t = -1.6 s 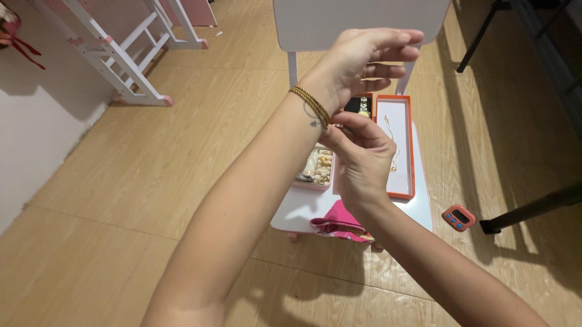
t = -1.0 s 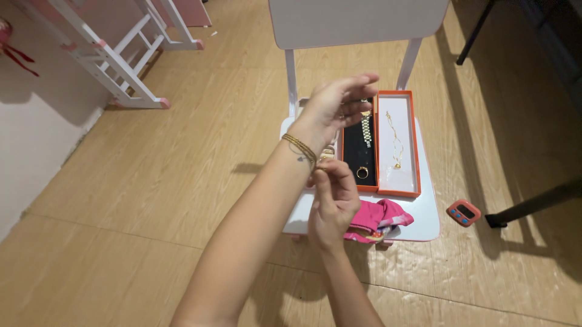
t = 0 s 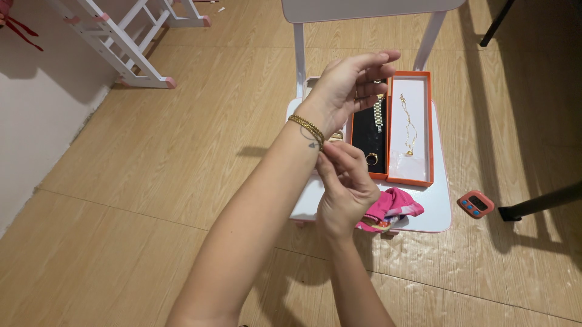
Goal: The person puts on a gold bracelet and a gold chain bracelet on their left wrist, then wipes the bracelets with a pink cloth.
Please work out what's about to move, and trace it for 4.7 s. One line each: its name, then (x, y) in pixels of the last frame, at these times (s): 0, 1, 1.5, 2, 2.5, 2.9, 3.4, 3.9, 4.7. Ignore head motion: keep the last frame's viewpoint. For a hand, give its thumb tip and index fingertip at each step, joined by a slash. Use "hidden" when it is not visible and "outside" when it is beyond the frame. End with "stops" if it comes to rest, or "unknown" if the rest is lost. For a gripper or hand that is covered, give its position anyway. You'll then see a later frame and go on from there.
left hand: (382, 58)/(395, 56) (380, 54)/(393, 54) (360, 54)/(372, 53) (360, 54)/(372, 53) (360, 52)/(373, 50) (369, 49)/(383, 46) (367, 49)/(382, 46) (375, 45)/(389, 39) (392, 47)/(408, 43)
right hand: (320, 157)/(329, 144) (337, 145)/(337, 135) (329, 145)/(325, 133) (325, 147)/(328, 135) (321, 153)/(330, 139) (320, 151)/(326, 140) (317, 153)/(317, 142) (339, 143)/(336, 135) (328, 163)/(336, 155)

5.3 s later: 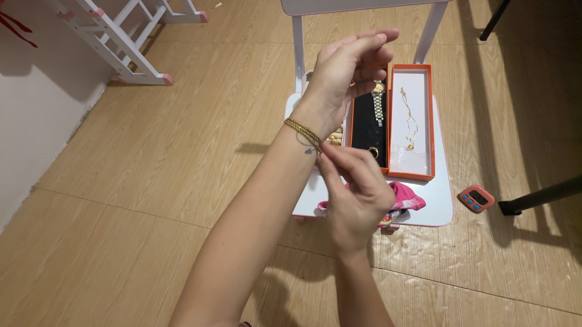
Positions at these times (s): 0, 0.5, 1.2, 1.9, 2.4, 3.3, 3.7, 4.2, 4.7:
left hand: (380, 40)/(394, 36) (365, 50)/(379, 46) (371, 44)/(385, 38) (362, 47)/(376, 41) (356, 48)/(368, 41) (374, 47)/(388, 40) (374, 53)/(387, 46) (371, 53)/(386, 48) (363, 57)/(374, 51)
right hand: (321, 158)/(327, 146) (319, 159)/(321, 148) (319, 163)/(327, 152) (316, 158)/(321, 147) (318, 165)/(325, 149) (339, 157)/(336, 149) (332, 165)/(341, 161) (322, 165)/(331, 154) (320, 161)/(327, 153)

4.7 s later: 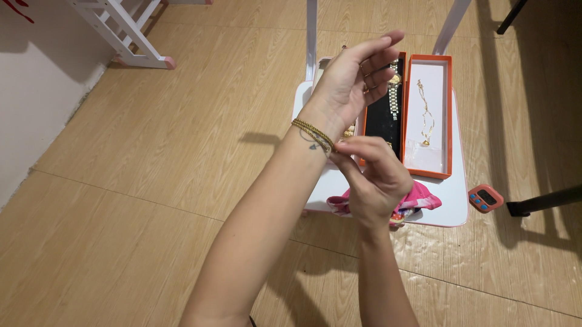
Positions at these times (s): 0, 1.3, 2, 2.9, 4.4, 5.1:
gold beaded bracelet: (315, 133) (311, 137) (312, 134) (375, 111) (362, 111) (356, 119)
left hand: (385, 43)/(398, 37) (393, 40)/(412, 35) (378, 32)/(394, 25) (432, 17)/(436, 22) (400, 20)/(409, 19) (397, 21)/(407, 22)
right hand: (334, 155)/(343, 146) (324, 166)/(330, 157) (333, 158)/(350, 152) (372, 149)/(410, 171) (374, 143)/(426, 169) (364, 149)/(424, 172)

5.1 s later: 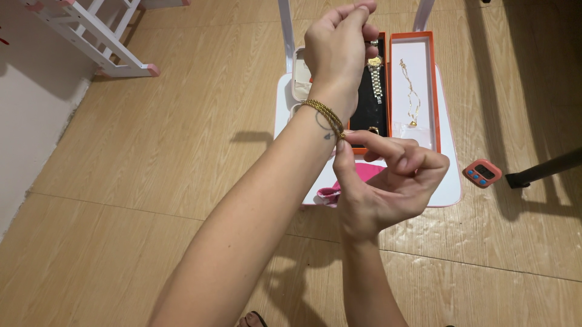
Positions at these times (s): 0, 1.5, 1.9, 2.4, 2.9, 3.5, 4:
gold beaded bracelet: (326, 113) (313, 124) (301, 123) (306, 168) (299, 213) (291, 195) (289, 200)
left hand: (362, 8)/(373, 7) (351, 34)/(361, 29) (334, 32)/(347, 27) (372, 97)/(372, 96) (393, 202)/(400, 195) (392, 175)/(400, 166) (394, 176)/(403, 166)
right hand: (337, 142)/(398, 161) (328, 151)/(382, 170) (323, 149)/(357, 150) (343, 158)/(387, 124) (311, 262)/(273, 195) (312, 234)/(280, 177) (311, 225)/(281, 184)

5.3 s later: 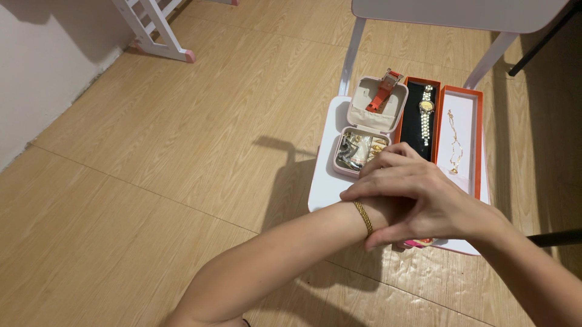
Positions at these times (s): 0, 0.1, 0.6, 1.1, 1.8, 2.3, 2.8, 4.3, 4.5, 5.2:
gold beaded bracelet: (364, 217) (365, 216) (371, 204) (366, 147) (429, 102) (396, 126) (382, 141) (395, 141) (386, 145) (386, 146)
left hand: (434, 219)/(446, 211) (434, 221)/(446, 213) (434, 204)/(444, 197) (397, 143)/(397, 138) (501, 91)/(498, 97) (486, 112)/(481, 118) (474, 113)/(474, 120) (468, 83)/(479, 85) (459, 79)/(474, 78) (455, 80)/(468, 81)
right hand: (375, 257)/(347, 199) (378, 259)/(345, 194) (376, 228)/(353, 187) (445, 189)/(443, 137) (390, 148)/(395, 126) (385, 159)/(390, 149) (382, 176)/(393, 172) (401, 167)/(412, 159) (405, 170)/(415, 163) (405, 169)/(415, 163)

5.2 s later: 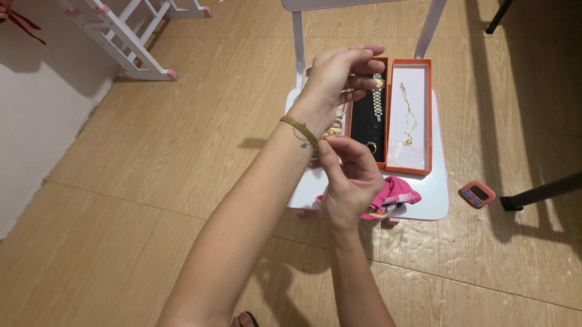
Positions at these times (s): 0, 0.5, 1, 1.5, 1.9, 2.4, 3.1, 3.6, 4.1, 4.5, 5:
gold beaded bracelet: (302, 129) (300, 128) (302, 126) (303, 128) (300, 130) (295, 139) (300, 145) (304, 148) (323, 127) (345, 107) (328, 116)
left hand: (363, 54)/(379, 52) (355, 49)/(368, 45) (353, 39)/(367, 34) (355, 35)/(369, 29) (346, 37)/(361, 31) (348, 45)/(363, 40) (377, 50)/(395, 48) (395, 52)/(413, 52) (416, 33)/(433, 33) (365, 30)/(374, 27) (330, 51)/(339, 48)
right hand: (325, 147)/(332, 139) (322, 143)/(325, 134) (325, 140)/(328, 130) (326, 148)/(336, 139) (324, 153)/(368, 157) (321, 153)/(366, 154) (326, 165)/(372, 169) (329, 162)/(376, 169) (343, 150)/(376, 176) (357, 139)/(385, 184) (346, 142)/(387, 168)

